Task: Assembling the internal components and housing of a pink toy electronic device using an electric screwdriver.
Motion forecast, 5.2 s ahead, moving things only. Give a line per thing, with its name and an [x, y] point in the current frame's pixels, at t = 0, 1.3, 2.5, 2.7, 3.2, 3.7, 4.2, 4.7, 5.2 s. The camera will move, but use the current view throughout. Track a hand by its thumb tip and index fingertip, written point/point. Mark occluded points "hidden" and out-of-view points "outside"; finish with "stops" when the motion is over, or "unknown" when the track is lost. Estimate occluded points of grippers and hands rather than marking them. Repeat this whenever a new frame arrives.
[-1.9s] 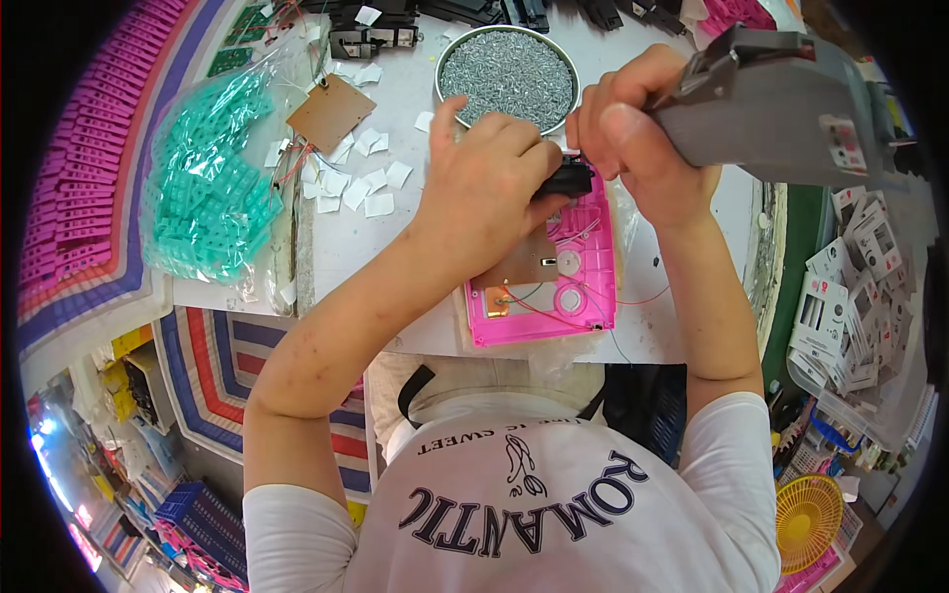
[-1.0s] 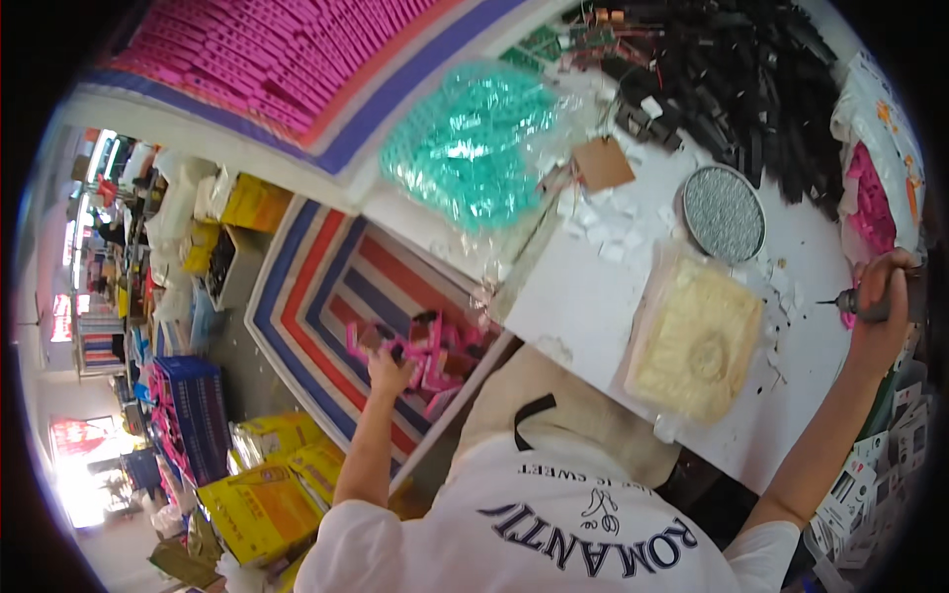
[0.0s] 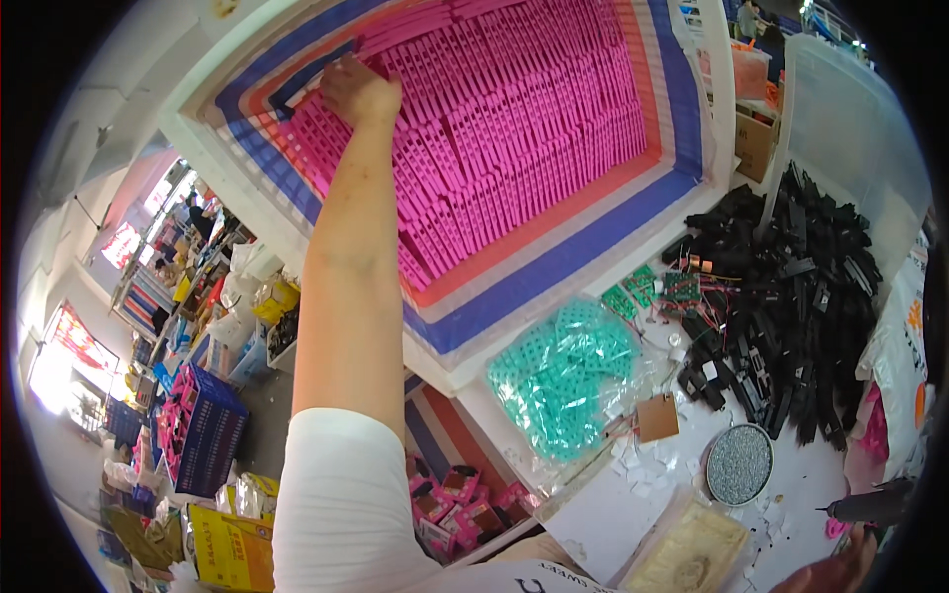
stack of pink plastic housings: hidden [401, 25] [497, 283] [503, 279] [655, 371] [577, 295] [493, 302] [497, 285] [526, 319]
left hand: [394, 72]/[344, 55] [454, 7]/outside [519, 282]/[518, 260] [524, 283]/[529, 259] [610, 381]/[646, 390] [493, 287]/[490, 257] [500, 335]/[525, 325] [517, 289]/[489, 255] [686, 546]/[724, 525]

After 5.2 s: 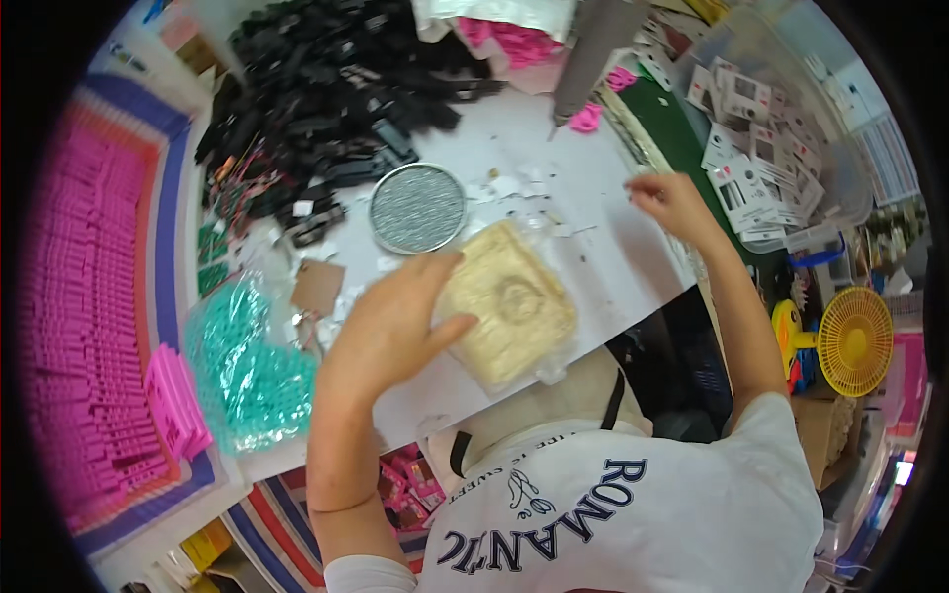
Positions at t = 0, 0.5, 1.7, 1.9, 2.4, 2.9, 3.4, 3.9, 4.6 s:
pink plastic toy housing: hidden hidden hidden hidden hidden [341, 329] [477, 283] [468, 292] [448, 295]
round pink plastic knob: [586, 117] [573, 153] [524, 295] [518, 300] stops
white printed faceplate: hidden hidden hidden hidden hidden [734, 176] [472, 300] [459, 330] [445, 314]
left hand: [458, 312]/[453, 258] [544, 285]/[538, 270] [398, 303]/[344, 247] [168, 326]/[107, 351] [164, 347]/[162, 333] [323, 344]/[305, 328] [456, 327]/[404, 289] [452, 341]/[357, 326] [392, 341]/[343, 310]
right hand: [631, 196]/[624, 178] [569, 175]/[567, 135] [541, 282]/[527, 251] [549, 281]/[532, 245] [642, 214]/[642, 185] [747, 163]/[747, 145] [512, 245]/[512, 190] [508, 316]/[484, 264] [522, 349]/[486, 300]

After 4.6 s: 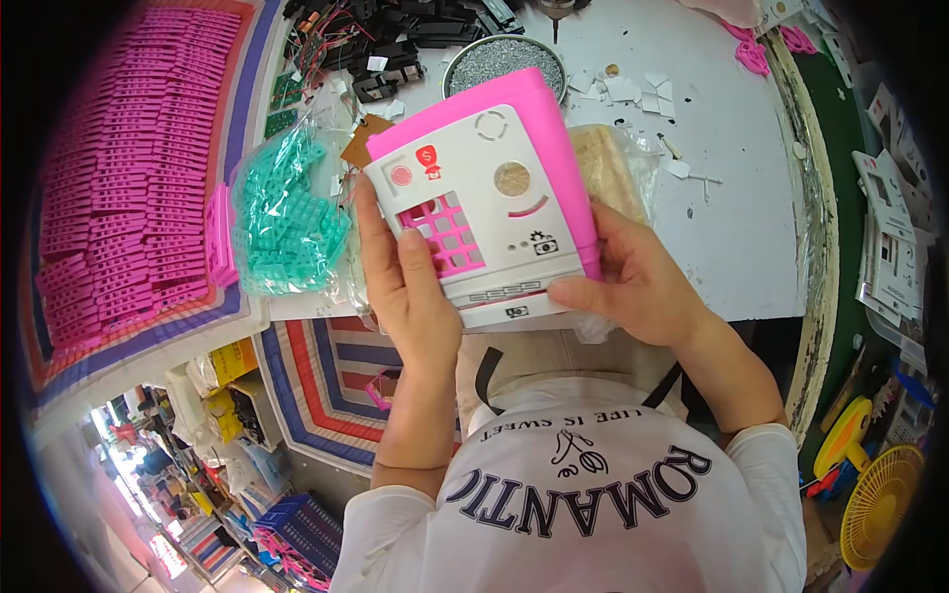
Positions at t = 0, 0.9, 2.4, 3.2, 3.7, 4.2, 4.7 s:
pink plastic toy housing: [486, 193] [504, 179] [561, 218] [553, 217] [535, 214] [558, 219] [568, 242]
white printed faceplate: [474, 215] [498, 199] [553, 221] [540, 181] [520, 174] [535, 187] [528, 214]
left hand: [407, 228]/[367, 180] [368, 183]/[417, 190] [472, 239]/[510, 210] [545, 279]/[570, 245] [540, 271]/[562, 243] [572, 296]/[574, 253] [578, 341]/[582, 284]
right hand: [548, 293]/[535, 214] [571, 300]/[559, 211] [628, 234]/[609, 181] [733, 126]/[724, 117] [823, 250]/[824, 238] [753, 188]/[747, 168] [670, 197]/[664, 180]

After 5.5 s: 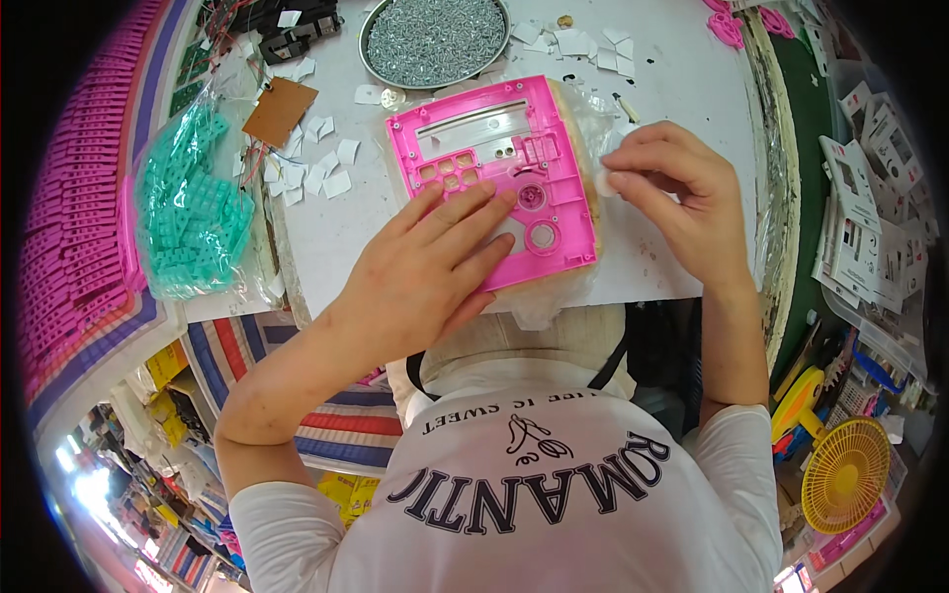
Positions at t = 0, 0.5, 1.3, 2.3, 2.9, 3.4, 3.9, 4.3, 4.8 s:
grey electric screwdriver: outside outside outside outside outside [715, 73] [755, 217] [757, 160] [737, 102]
white printed faceplate: [477, 139] [488, 135] [491, 129] [502, 240] [494, 195] [494, 195] [494, 195] [489, 125] [485, 127]
small white plastic disc: [607, 182] [538, 195] stops
left hand: [473, 298]/[506, 244] [480, 290]/[512, 238] [485, 294]/[514, 235] [461, 183]/[477, 144] [446, 43]/[424, 39] [504, 129]/[499, 113] [538, 224]/[532, 212] [521, 235]/[526, 204] [526, 228]/[523, 201]
right hand: [619, 180]/[610, 162] [545, 188]/[543, 178] [547, 179]/[553, 164] [593, 225]/[549, 186] [783, 115]/[754, 49] unknown

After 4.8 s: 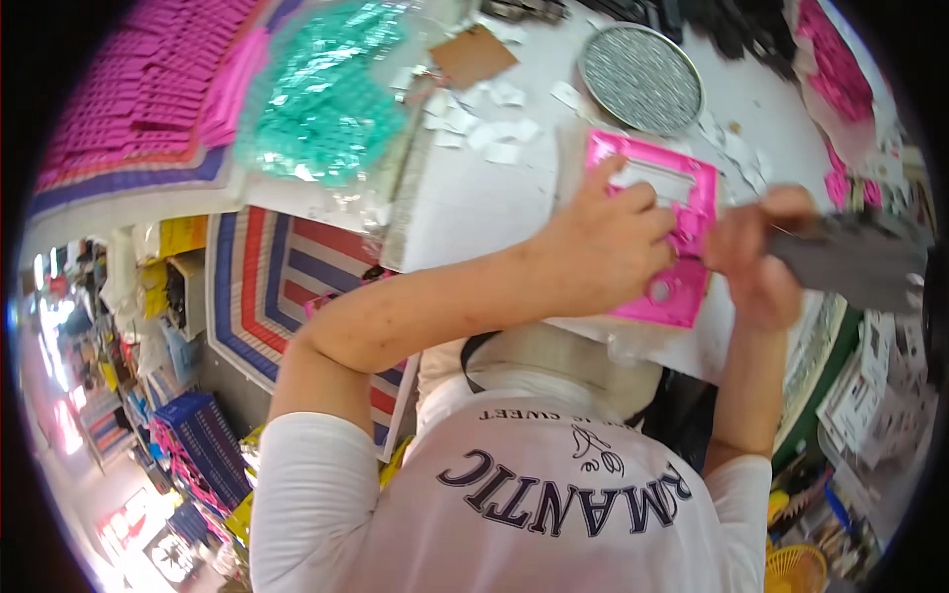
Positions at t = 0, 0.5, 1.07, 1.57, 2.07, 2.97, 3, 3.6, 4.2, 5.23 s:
grey electric screwdriver: [838, 259] [868, 284] [863, 108] stops
teal rubber keypad: hidden [388, 120] [559, 189] [612, 232] [615, 216] hidden hidden hidden hidden hidden
brown circuit board with wires: [472, 56] [472, 56] [472, 56] [472, 56] [472, 56] [459, 226] [478, 255] [526, 241] [565, 215] [588, 253]
left hand: [645, 277]/[655, 254] [384, 123]/[383, 99] [568, 177]/[562, 170] [499, 243]/[509, 235] [471, 133]/[468, 122] [483, 164]/[485, 187] [501, 192]/[506, 217] [426, 185]/[568, 184] [543, 234]/[531, 200] [539, 195]/[564, 215]
right hand: [766, 277]/[768, 200] [854, 294]/[852, 214] [579, 344]/[635, 284] [638, 222]/[632, 204] [614, 276]/[622, 183] [581, 220]/[548, 176] [570, 225]/[539, 187] [581, 212]/[571, 179] [618, 168]/[572, 148] [625, 203]/[600, 197]

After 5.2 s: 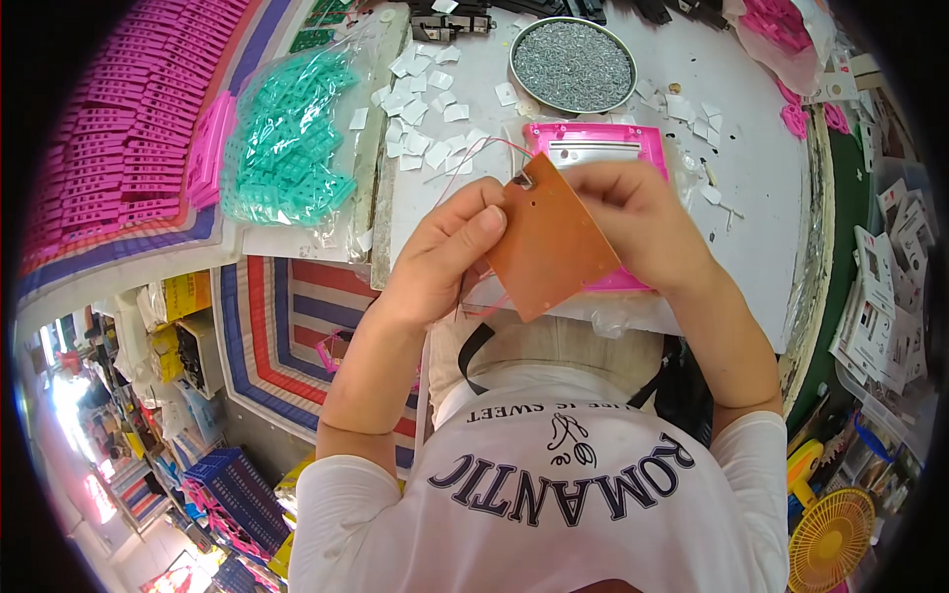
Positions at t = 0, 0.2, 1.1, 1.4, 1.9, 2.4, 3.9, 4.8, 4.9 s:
brown circuit board with wires: [546, 237] [510, 209] [455, 223] [456, 216] [433, 210] [416, 195] [475, 203] [597, 266] [609, 295]
left hand: [483, 193]/[514, 207] [459, 198]/[500, 192] [447, 252]/[479, 211] [455, 246]/[485, 202] [428, 239]/[469, 203] [406, 218]/[436, 179] [468, 237]/[500, 196] [585, 287]/[616, 241] [593, 316]/[626, 278]
right hand: [565, 182]/[543, 183] [559, 220]/[541, 197] [593, 195]/[601, 162] [554, 188]/[560, 171] [575, 188]/[565, 179] [576, 224]/[583, 208] [728, 351]/[729, 329] [651, 343]/[650, 308] [662, 364]/[653, 326]

